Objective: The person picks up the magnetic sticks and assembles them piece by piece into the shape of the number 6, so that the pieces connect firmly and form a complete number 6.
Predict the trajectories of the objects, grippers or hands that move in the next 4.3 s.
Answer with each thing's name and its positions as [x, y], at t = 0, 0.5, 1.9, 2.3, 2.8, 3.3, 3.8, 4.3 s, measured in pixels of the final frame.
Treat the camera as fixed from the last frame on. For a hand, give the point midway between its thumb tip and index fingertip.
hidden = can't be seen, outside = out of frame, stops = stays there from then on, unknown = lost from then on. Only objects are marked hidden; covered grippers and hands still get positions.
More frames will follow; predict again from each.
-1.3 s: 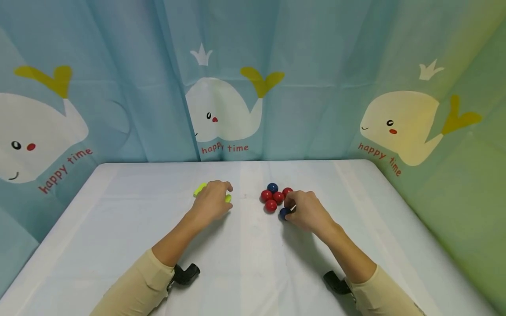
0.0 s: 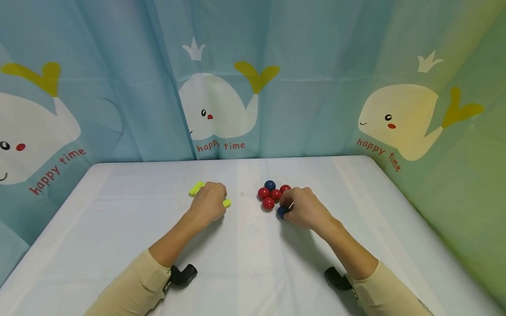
blue magnetic ball: [282, 212] [282, 215] [267, 224] [265, 224] stops
yellow-green magnetic stick: [226, 204] [235, 214] [251, 226] [250, 225] stops
left hand: [233, 203] [245, 215] [261, 226] [260, 225] [258, 222] [255, 215] [259, 198] [273, 193]
right hand: [293, 212] [292, 216] [276, 224] stops

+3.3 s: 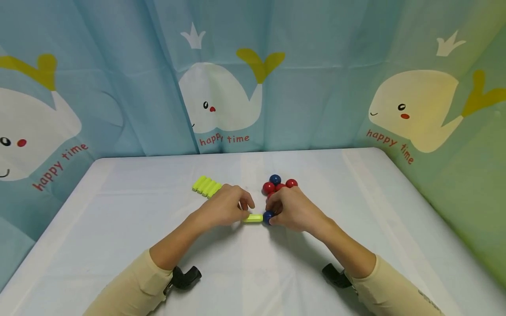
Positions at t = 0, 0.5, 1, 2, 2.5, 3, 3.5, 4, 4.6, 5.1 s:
red magnetic ball: [269, 188] [269, 188] [269, 188] [260, 193] [246, 199] [234, 208] [231, 214] [235, 217] stops
left hand: [260, 211] [264, 194] [278, 188] [273, 194] [259, 202] [247, 210] [245, 217] [248, 221] [249, 221] [243, 219]

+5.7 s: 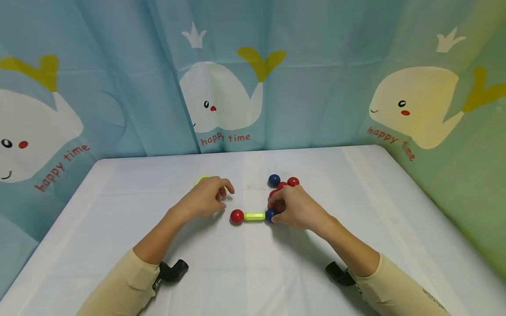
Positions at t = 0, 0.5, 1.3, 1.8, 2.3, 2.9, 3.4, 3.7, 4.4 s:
yellow-green magnetic stick: [223, 188] [223, 188] [223, 189] [226, 192] [226, 197] [230, 219] [233, 225] [236, 229] [237, 231]
left hand: [237, 201] [234, 191] [234, 191] [236, 191] [236, 197] [240, 216] [245, 224] [247, 228] [248, 230]

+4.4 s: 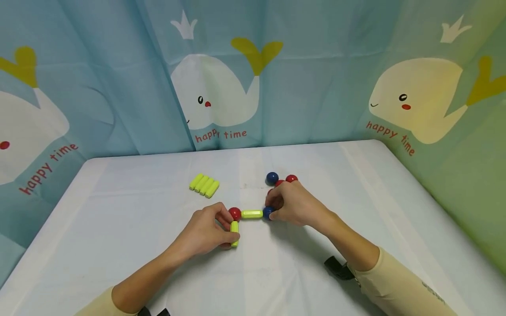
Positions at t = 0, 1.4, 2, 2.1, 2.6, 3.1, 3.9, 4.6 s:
left hand: [245, 231] [243, 230] [238, 222] [237, 217] [246, 218] stops
right hand: [279, 214] [278, 214] [278, 214] [278, 214] [278, 213] [279, 210] [300, 182] [304, 189]

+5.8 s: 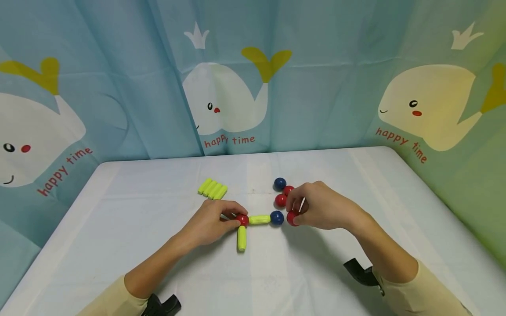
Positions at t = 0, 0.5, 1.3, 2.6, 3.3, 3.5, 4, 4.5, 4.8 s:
red magnetic ball: [293, 218] [278, 235] [253, 262] [242, 259] stops
right hand: [302, 219] [286, 238] [263, 264] [254, 260] [261, 251] [269, 237] [288, 215] stops

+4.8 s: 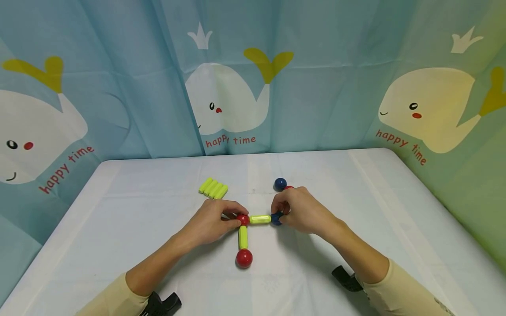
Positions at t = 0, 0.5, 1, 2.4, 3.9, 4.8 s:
yellow-green magnetic stick: [221, 192] [221, 192] [224, 189] [228, 202] [228, 233] [245, 276]
left hand: [254, 220] [247, 216] [236, 190] [239, 202] [240, 229] [260, 272]

